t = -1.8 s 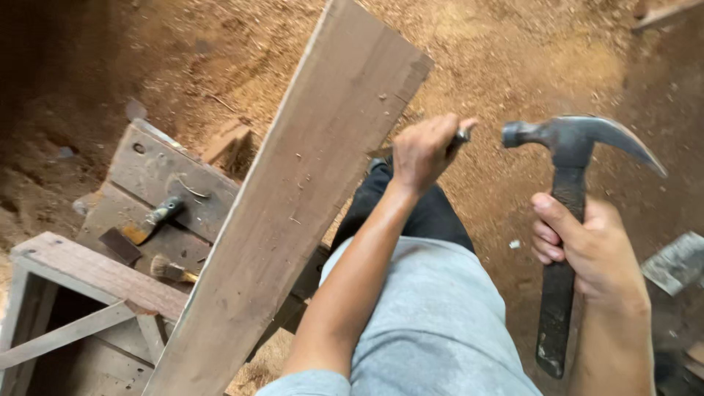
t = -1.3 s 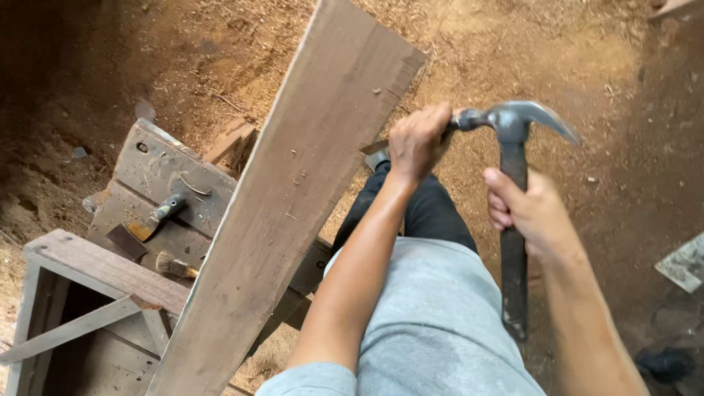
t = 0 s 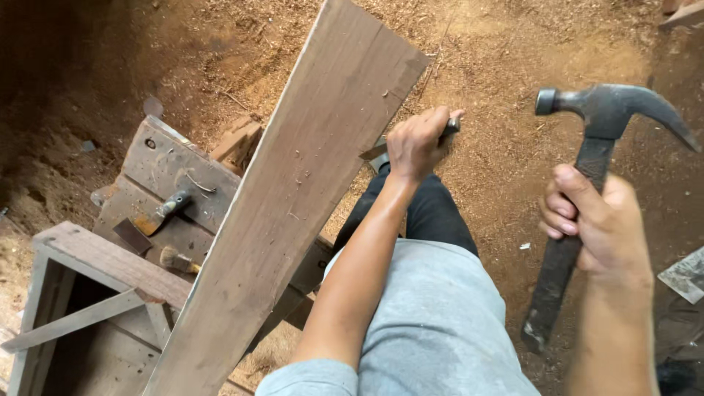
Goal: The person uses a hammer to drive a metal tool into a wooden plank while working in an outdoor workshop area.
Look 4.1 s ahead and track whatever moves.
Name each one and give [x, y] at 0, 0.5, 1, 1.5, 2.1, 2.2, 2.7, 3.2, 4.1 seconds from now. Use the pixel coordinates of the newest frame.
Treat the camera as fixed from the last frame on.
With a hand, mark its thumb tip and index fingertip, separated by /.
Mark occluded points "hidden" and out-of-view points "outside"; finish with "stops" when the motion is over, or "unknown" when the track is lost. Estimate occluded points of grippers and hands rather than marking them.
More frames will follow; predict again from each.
claw hammer with black handle: [591, 171] [522, 185] [498, 212] [547, 203] [555, 189] [503, 203] [500, 219] [543, 183] [526, 194]
metal chisel: [412, 139] [410, 152] [400, 155] [408, 159] [407, 158] [402, 150] [403, 156] [428, 134] [425, 142]
left hand: [457, 120]/[439, 130] [458, 135]/[440, 143] [453, 127]/[437, 137] [448, 147]/[446, 135] [447, 141]/[437, 137] [446, 137]/[435, 138] [446, 130]/[442, 128] [468, 113]/[462, 114] [472, 118]/[471, 106]
right hand: [533, 175]/[545, 194] [501, 191]/[515, 215] [483, 216]/[499, 235] [513, 200]/[526, 214] [518, 189]/[524, 203] [484, 211]/[502, 228] [480, 212]/[492, 229] [517, 186]/[528, 200] [505, 192]/[516, 207]

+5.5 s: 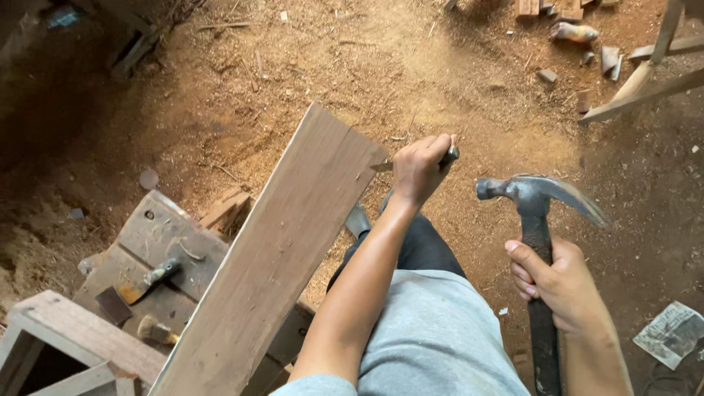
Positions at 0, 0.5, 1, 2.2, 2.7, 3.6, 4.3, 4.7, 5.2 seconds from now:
claw hammer with black handle: [536, 242] [526, 201] [509, 177] [551, 153] [503, 168] [516, 189] [536, 172] [558, 173] [543, 165]
metal chisel: [418, 161] [416, 158] [411, 155] [407, 154] [403, 157] [404, 164] [407, 154] stops
left hand: [455, 140]/[444, 146] [454, 137]/[443, 142] [451, 132]/[444, 134] [439, 142]/[436, 131] [438, 137]/[431, 133] [434, 136]/[430, 133] [439, 140]/[436, 130] [438, 128]/[432, 131] [438, 135]/[432, 134]
right hand: [508, 244]/[517, 255] [495, 205]/[508, 216] [494, 182]/[506, 190] [513, 166]/[524, 180] [494, 171]/[509, 182] [491, 194]/[505, 204] [512, 188]/[516, 192] [531, 188]/[534, 190] [510, 177]/[519, 185]

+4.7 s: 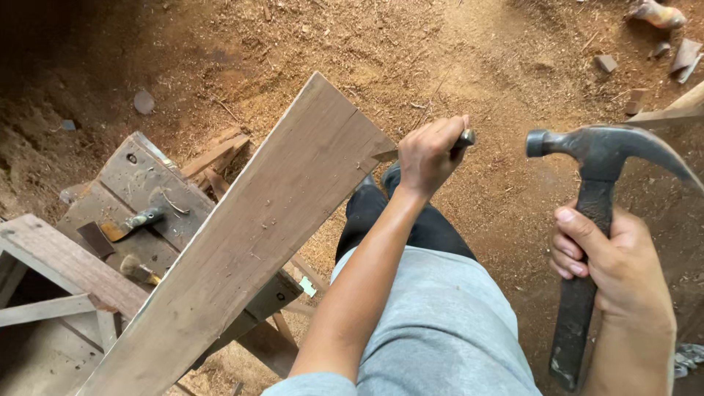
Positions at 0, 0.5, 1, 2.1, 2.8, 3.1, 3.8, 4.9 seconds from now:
claw hammer with black handle: [594, 207] [584, 200] [536, 191] [524, 190] [519, 187] [557, 178] [568, 193] [526, 207]
metal chisel: [426, 147] [427, 153] [426, 145] [415, 151] [413, 149] [414, 154] [413, 153] [409, 159]
left hand: [472, 127]/[464, 130] [470, 137]/[464, 135] [471, 122]/[469, 122] [456, 127]/[451, 131] [456, 128]/[448, 127] [455, 129]/[448, 127] [453, 136]/[451, 130] [452, 137]/[450, 129]
right hand: [559, 217]/[561, 219] [542, 204]/[549, 215] [520, 199]/[533, 213] [508, 198]/[522, 210] [506, 194]/[518, 209] [526, 183]/[539, 198] [525, 199]/[535, 210] [513, 212]/[526, 221]

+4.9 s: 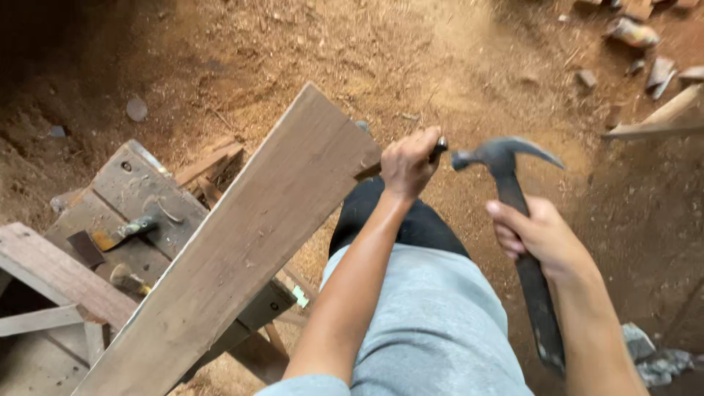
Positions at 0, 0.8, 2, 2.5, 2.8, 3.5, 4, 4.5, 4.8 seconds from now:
claw hammer with black handle: [514, 206] [545, 182] [553, 211] [467, 215] [517, 216] [475, 220] [483, 231] [506, 237] [521, 238]
metal chisel: [403, 161] [404, 163] [388, 179] [382, 173] [379, 176] [386, 176] [388, 178] [389, 173] [398, 169]
left hand: [443, 140]/[441, 132] [438, 142]/[435, 138] [426, 157]/[415, 167] [423, 154]/[413, 160] [420, 158]/[411, 162] [427, 163]/[419, 162] [433, 162]/[420, 168] [432, 160]/[415, 167] [439, 160]/[428, 165]
right hand: [502, 210]/[514, 218] [514, 198]/[525, 211] [527, 222]/[540, 233] [450, 223]/[458, 234] [497, 227]/[502, 232] [459, 229]/[469, 243] [468, 232]/[475, 246] [478, 242]/[481, 249] [496, 249]/[498, 250]

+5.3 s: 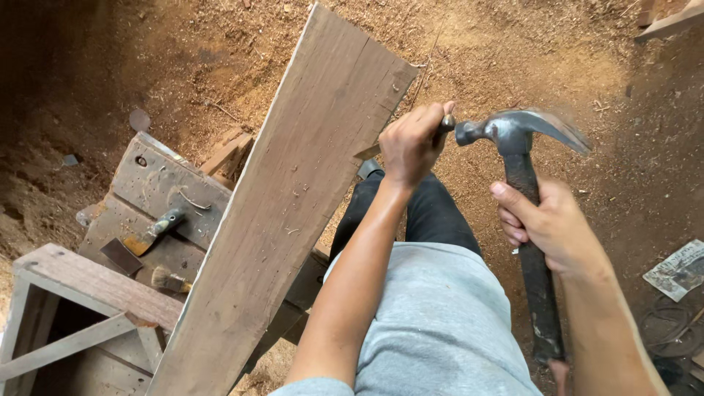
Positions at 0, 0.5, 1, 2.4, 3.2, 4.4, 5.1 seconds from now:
claw hammer with black handle: [523, 185] [556, 191] [574, 167] [505, 166] [613, 161] [561, 152] [560, 161]
metal chisel: [406, 140] [405, 149] [406, 137] [398, 138] [388, 139] [392, 144] [389, 146]
left hand: [456, 110]/[442, 120] [449, 122]/[437, 131] [448, 116]/[436, 125] [436, 107]/[427, 116] [431, 109]/[416, 127] [435, 115]/[422, 126] [433, 117]/[419, 132]
right hand: [506, 197]/[514, 207] [522, 195]/[529, 204] [533, 179]/[543, 196] [493, 173]/[509, 187] [582, 177]/[584, 184] [514, 165]/[528, 178] [516, 173]/[525, 184]

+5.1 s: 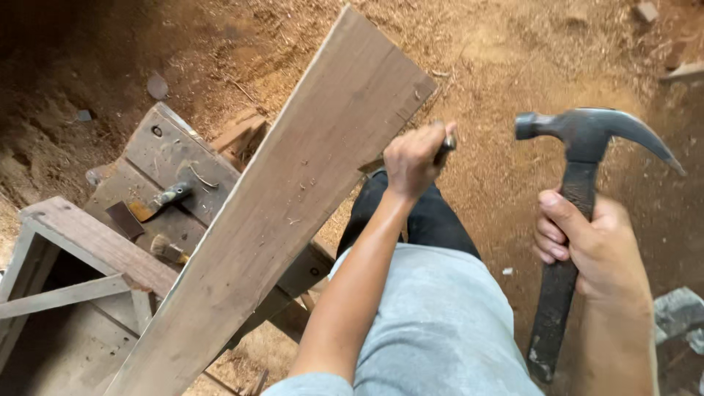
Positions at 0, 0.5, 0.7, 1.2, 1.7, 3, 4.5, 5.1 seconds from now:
claw hammer with black handle: [577, 192] [590, 201] [587, 201] [595, 189] [532, 203] [524, 190] [580, 178] [515, 202]
right hand: [532, 198]/[539, 210] [561, 222]/[564, 229] [551, 212]/[554, 216] [559, 206]/[558, 207] [503, 213]/[514, 228] [499, 194]/[510, 210] [533, 192]/[539, 203] [496, 203]/[509, 221]

